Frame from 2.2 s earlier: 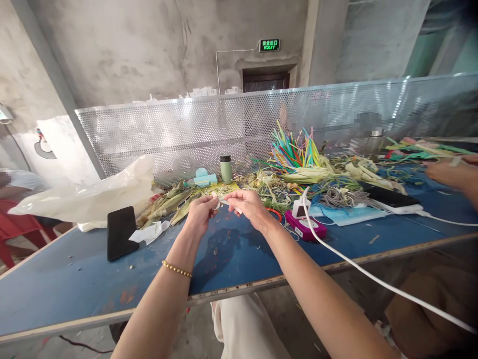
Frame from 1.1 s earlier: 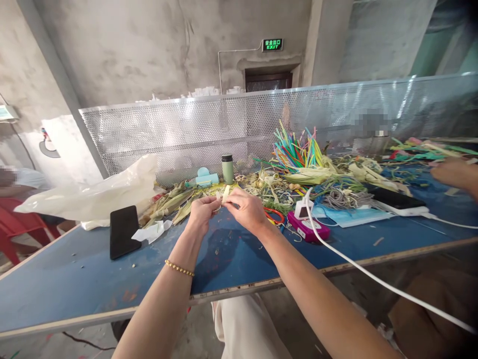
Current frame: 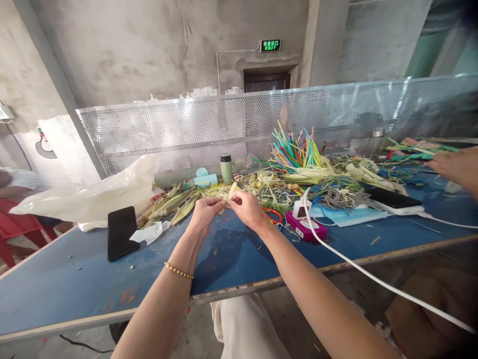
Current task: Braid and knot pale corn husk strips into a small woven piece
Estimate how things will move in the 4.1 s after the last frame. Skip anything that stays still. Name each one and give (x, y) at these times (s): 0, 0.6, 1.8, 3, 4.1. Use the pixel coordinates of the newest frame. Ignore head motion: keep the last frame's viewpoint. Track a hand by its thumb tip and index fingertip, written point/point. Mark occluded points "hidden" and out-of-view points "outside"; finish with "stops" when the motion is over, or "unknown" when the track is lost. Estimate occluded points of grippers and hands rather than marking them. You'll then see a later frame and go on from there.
right hand: (230, 202)/(232, 206) (233, 193)/(229, 188) (241, 187)/(244, 198) (225, 203)/(225, 205) (228, 201)/(230, 204)

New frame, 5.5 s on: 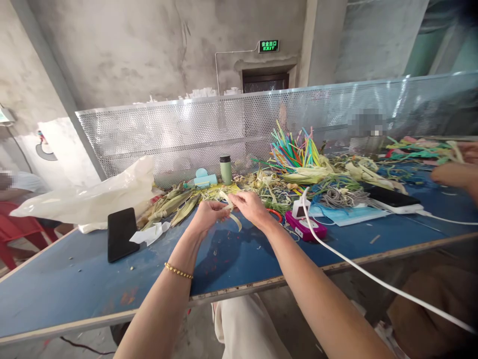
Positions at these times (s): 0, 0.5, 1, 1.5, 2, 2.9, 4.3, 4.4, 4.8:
right hand: (227, 195)/(232, 207) (233, 207)/(232, 210) (234, 199)/(230, 202) (228, 202)/(230, 206) (229, 201)/(229, 204) (232, 207)/(231, 203) stops

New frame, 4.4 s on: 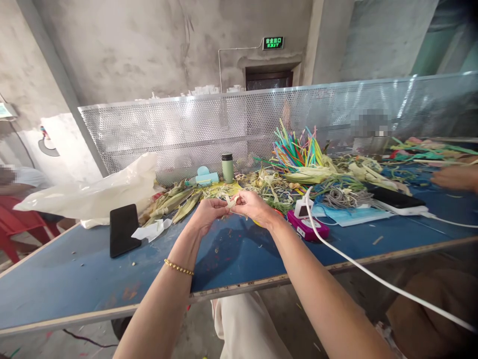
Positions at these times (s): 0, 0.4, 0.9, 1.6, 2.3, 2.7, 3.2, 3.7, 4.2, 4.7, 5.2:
pale corn husk strips: (230, 203) (231, 205) (231, 205) (229, 206) (226, 201) (227, 200) (227, 201) (230, 203) (228, 201) (221, 199) (220, 198)
left hand: (234, 211)/(232, 210) (233, 208)/(229, 207) (233, 208)/(232, 209) (234, 207)/(230, 212) (229, 198)/(224, 206) (230, 199)/(225, 206) (232, 202)/(229, 205) (236, 207)/(231, 210) (231, 202)/(224, 204) (225, 195)/(220, 199) (222, 193)/(218, 197)
right hand: (230, 210)/(232, 204) (232, 208)/(230, 202) (232, 210)/(231, 203) (232, 204)/(231, 204) (226, 201)/(234, 210) (226, 206)/(229, 206) (226, 202)/(232, 206) (233, 210)/(239, 213) (234, 199)/(238, 205) (219, 206)/(229, 217) (220, 206)/(227, 219)

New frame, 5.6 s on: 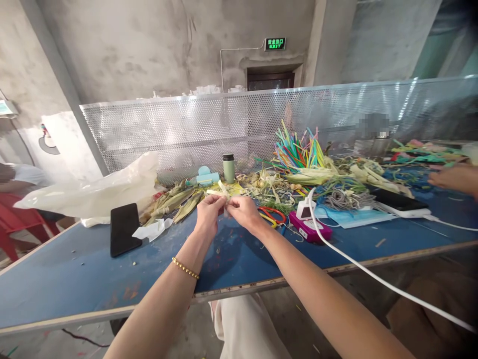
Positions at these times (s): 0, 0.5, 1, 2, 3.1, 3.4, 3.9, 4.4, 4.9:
left hand: (230, 196)/(224, 202) (231, 197)/(227, 201) (224, 192)/(219, 198) (229, 192)/(227, 201) (230, 198)/(229, 202) (230, 196)/(227, 203) (228, 199)/(222, 205) (234, 197)/(225, 207) (237, 200)/(228, 211)
right hand: (228, 207)/(229, 215) (228, 207)/(230, 215) (229, 211)/(231, 216) (229, 198)/(233, 203) (232, 206)/(226, 203) (230, 206)/(229, 209) (229, 205)/(230, 207) (230, 199)/(236, 201) (232, 197)/(236, 200)

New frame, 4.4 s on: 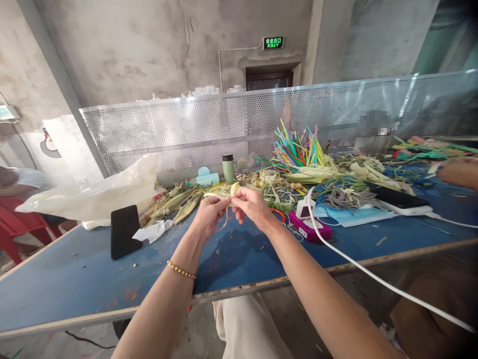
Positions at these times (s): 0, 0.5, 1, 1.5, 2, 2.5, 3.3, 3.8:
left hand: (232, 197)/(224, 207) (236, 200)/(227, 212) (233, 197)/(232, 204) (235, 207)/(231, 205) (233, 203)/(230, 205) (229, 201)/(224, 204) (221, 201)/(219, 203) (238, 205)/(228, 219)
right hand: (229, 200)/(234, 202) (231, 198)/(235, 200) (231, 195)/(236, 199) (234, 191)/(239, 195) (229, 195)/(234, 199) (227, 199)/(230, 202) (227, 204)/(230, 208) (231, 206)/(233, 208)

